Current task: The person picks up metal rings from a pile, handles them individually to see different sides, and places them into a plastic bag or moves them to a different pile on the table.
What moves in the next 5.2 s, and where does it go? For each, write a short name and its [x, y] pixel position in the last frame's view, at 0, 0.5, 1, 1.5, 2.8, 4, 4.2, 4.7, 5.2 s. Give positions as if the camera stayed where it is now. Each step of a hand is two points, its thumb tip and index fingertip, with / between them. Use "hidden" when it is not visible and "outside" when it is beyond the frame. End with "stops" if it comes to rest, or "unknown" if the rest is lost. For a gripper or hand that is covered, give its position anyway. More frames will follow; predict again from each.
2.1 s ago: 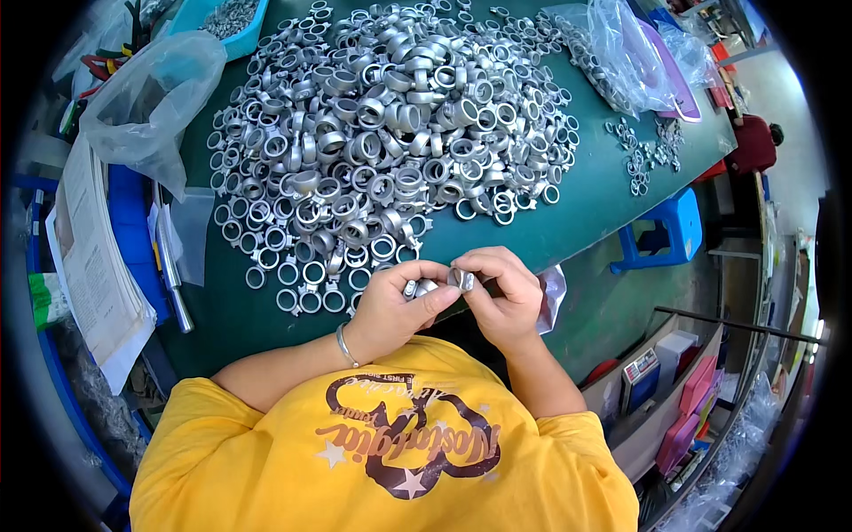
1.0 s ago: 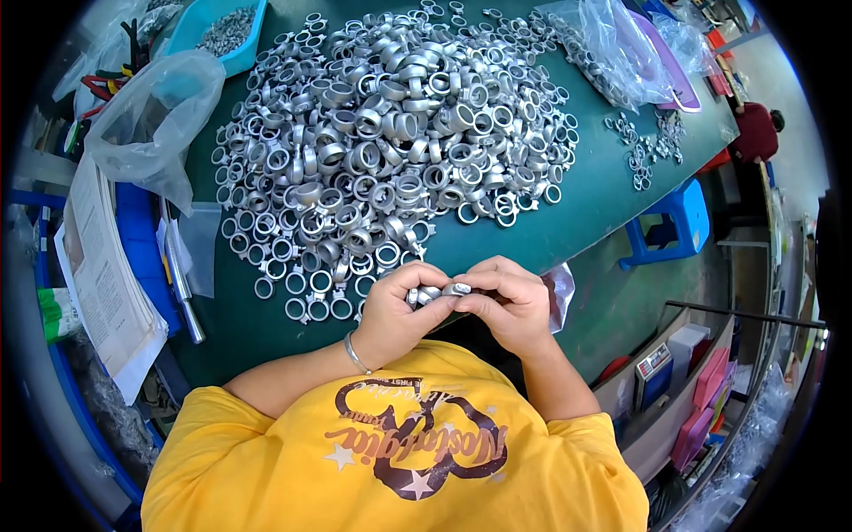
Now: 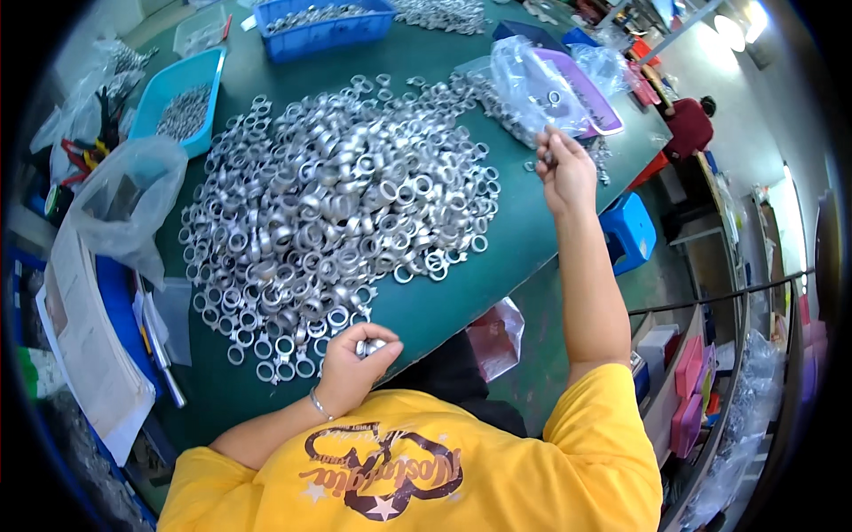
silver metal ring: hidden [417, 271] [400, 329] [409, 339] [438, 321] hidden hidden hidden hidden
silver metal ring: [403, 273] [403, 273] [403, 273] [403, 273] [403, 324] hidden hidden hidden hidden
silver metal ring: hidden hidden hidden hidden hidden [394, 259] [404, 283] [416, 308] [406, 323]
right hand: [554, 134]/[545, 129] [415, 280]/[419, 277] [416, 330]/[412, 320] [406, 356]/[405, 324] [409, 319]/[404, 315] [397, 266]/[397, 255] [412, 278]/[412, 268] [412, 306]/[401, 303] [404, 320]/[395, 312]

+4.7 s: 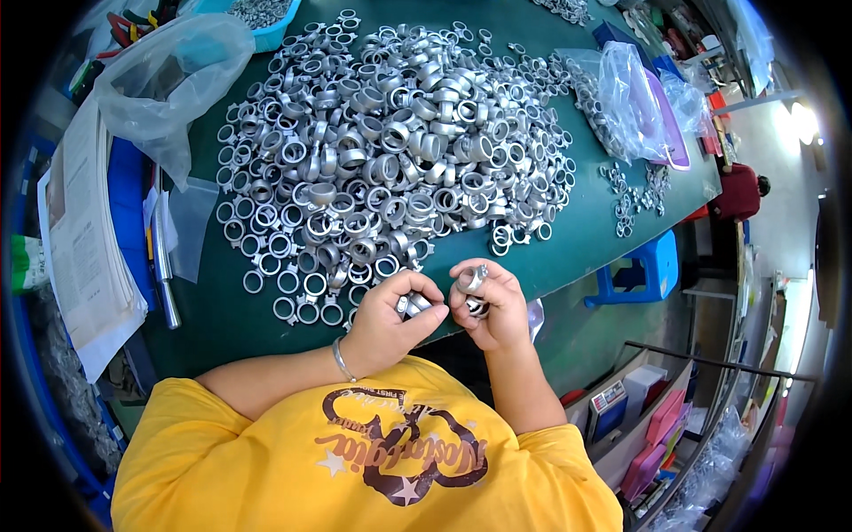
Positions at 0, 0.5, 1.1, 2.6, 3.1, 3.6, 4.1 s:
silver metal ring: [471, 279] [457, 292] [454, 295] hidden hidden hidden hidden
silver metal ring: hidden hidden hidden [453, 230] [447, 286] [452, 299] [457, 299]
right hand: [469, 276]/[457, 270] [454, 288]/[447, 277] [453, 285]/[452, 268] [452, 248]/[458, 242] [453, 304]/[453, 295] [450, 316]/[452, 282] [451, 309]/[479, 286]

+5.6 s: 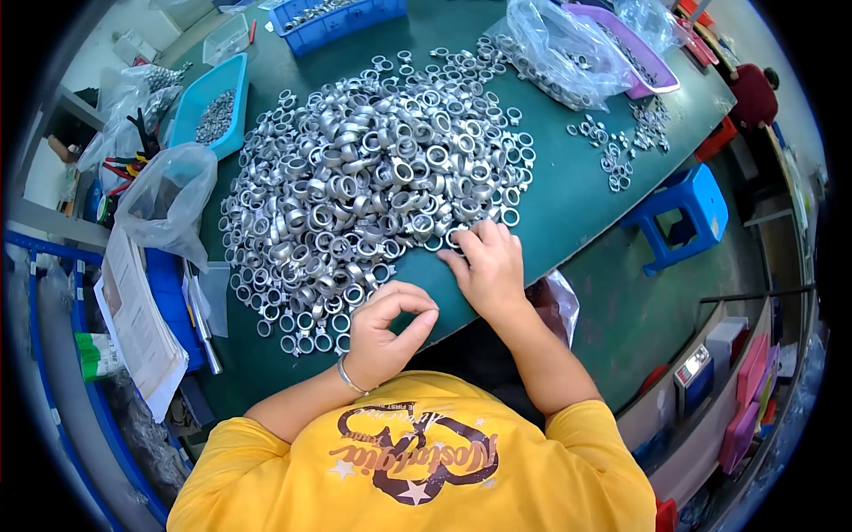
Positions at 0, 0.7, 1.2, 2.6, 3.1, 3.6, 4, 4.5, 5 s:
silver metal ring: [457, 238] [467, 290] [467, 301] hidden hidden hidden hidden hidden hidden
silver metal ring: hidden [458, 249] [458, 249] [445, 297] [465, 285] hidden hidden hidden hidden
silver metal ring: hidden hidden hidden hidden hidden [432, 236] [439, 280] [445, 293] hidden
silver metal ring: hidden hidden hidden hidden hidden hidden [424, 259] [424, 259] [447, 259]
left hand: [426, 316]/[427, 312] [455, 310]/[456, 302] [455, 317]/[456, 310] [448, 315]/[443, 305] [440, 306]/[434, 298] [437, 299]/[432, 292] [431, 298]/[431, 288] [430, 304]/[430, 299] [420, 294]/[411, 287]
right hand: [451, 255]/[461, 248] [468, 308]/[475, 295] [471, 313]/[475, 292] [461, 289]/[443, 279] [485, 300]/[481, 266] [439, 245]/[441, 234] [441, 297]/[444, 285] [452, 304]/[440, 282] [451, 259]/[456, 253]

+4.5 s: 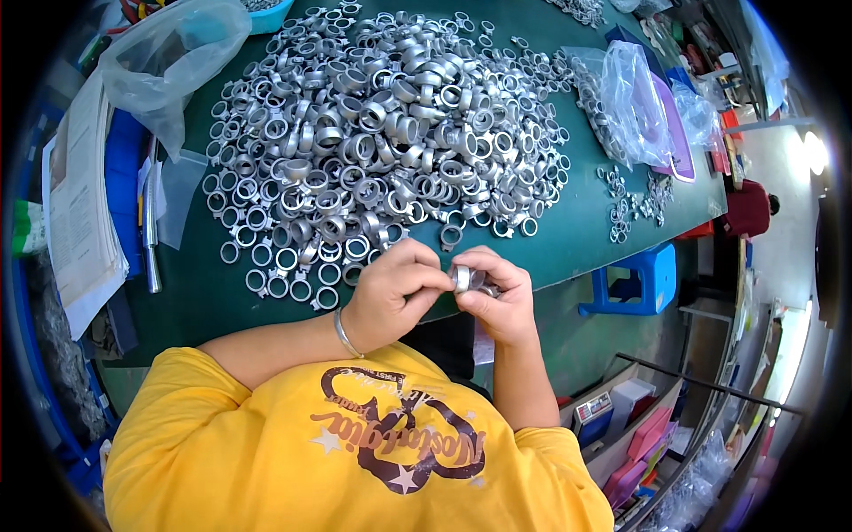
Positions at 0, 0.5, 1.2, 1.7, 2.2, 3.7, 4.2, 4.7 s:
silver metal ring: [450, 235] [453, 238] [455, 271] [461, 272] [488, 274] [461, 272] [490, 306] hidden
left hand: [439, 283]/[446, 280] [428, 268]/[425, 258] [445, 290]/[446, 280] [441, 287]/[446, 280] [436, 278]/[439, 272] [439, 288]/[441, 266] [431, 274]/[428, 260] [432, 273]/[429, 263]
right hand: [463, 291]/[459, 265] [461, 241]/[467, 237] [450, 290]/[456, 260] [458, 291]/[460, 262] [488, 278]/[480, 256] [464, 273]/[464, 258] [486, 303]/[483, 290] [529, 305]/[537, 297]

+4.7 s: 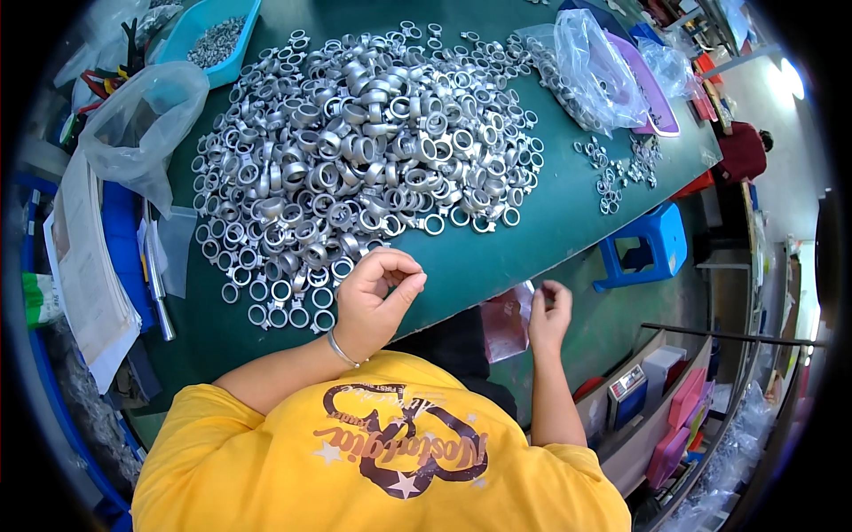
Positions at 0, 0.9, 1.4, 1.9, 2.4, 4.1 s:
silver metal ring: [434, 223] [444, 281] [455, 281] [458, 282] [459, 275] hidden
left hand: [421, 280]/[415, 270] [431, 287]/[436, 270] [429, 289]/[434, 274] [424, 282]/[427, 271] [438, 297]/[441, 274] [429, 286]/[428, 278]
right hand: [535, 294]/[541, 285] [447, 296]/[447, 283] [456, 278]/[440, 273] [459, 277]/[452, 266] [460, 268]/[456, 259] [472, 212]/[480, 205]

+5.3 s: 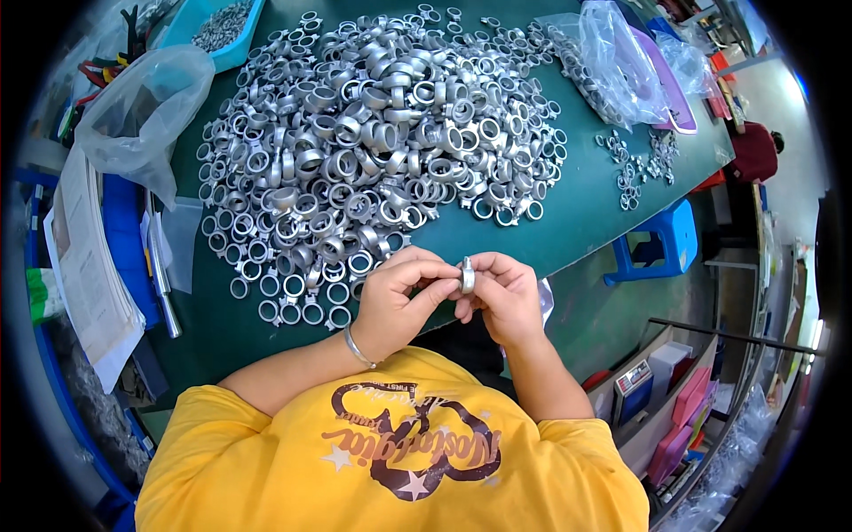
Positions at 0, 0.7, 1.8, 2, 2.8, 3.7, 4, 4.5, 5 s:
silver metal ring: hidden hidden hidden hidden hidden [480, 213] [459, 259] [465, 264] [466, 270]
right hand: [469, 271]/[459, 264] [475, 276]/[477, 264] [465, 286]/[460, 271] [461, 290]/[460, 277] [473, 277]/[488, 261] [479, 232]/[485, 225] [459, 277]/[460, 269] [461, 285]/[473, 274] [462, 285]/[487, 274]

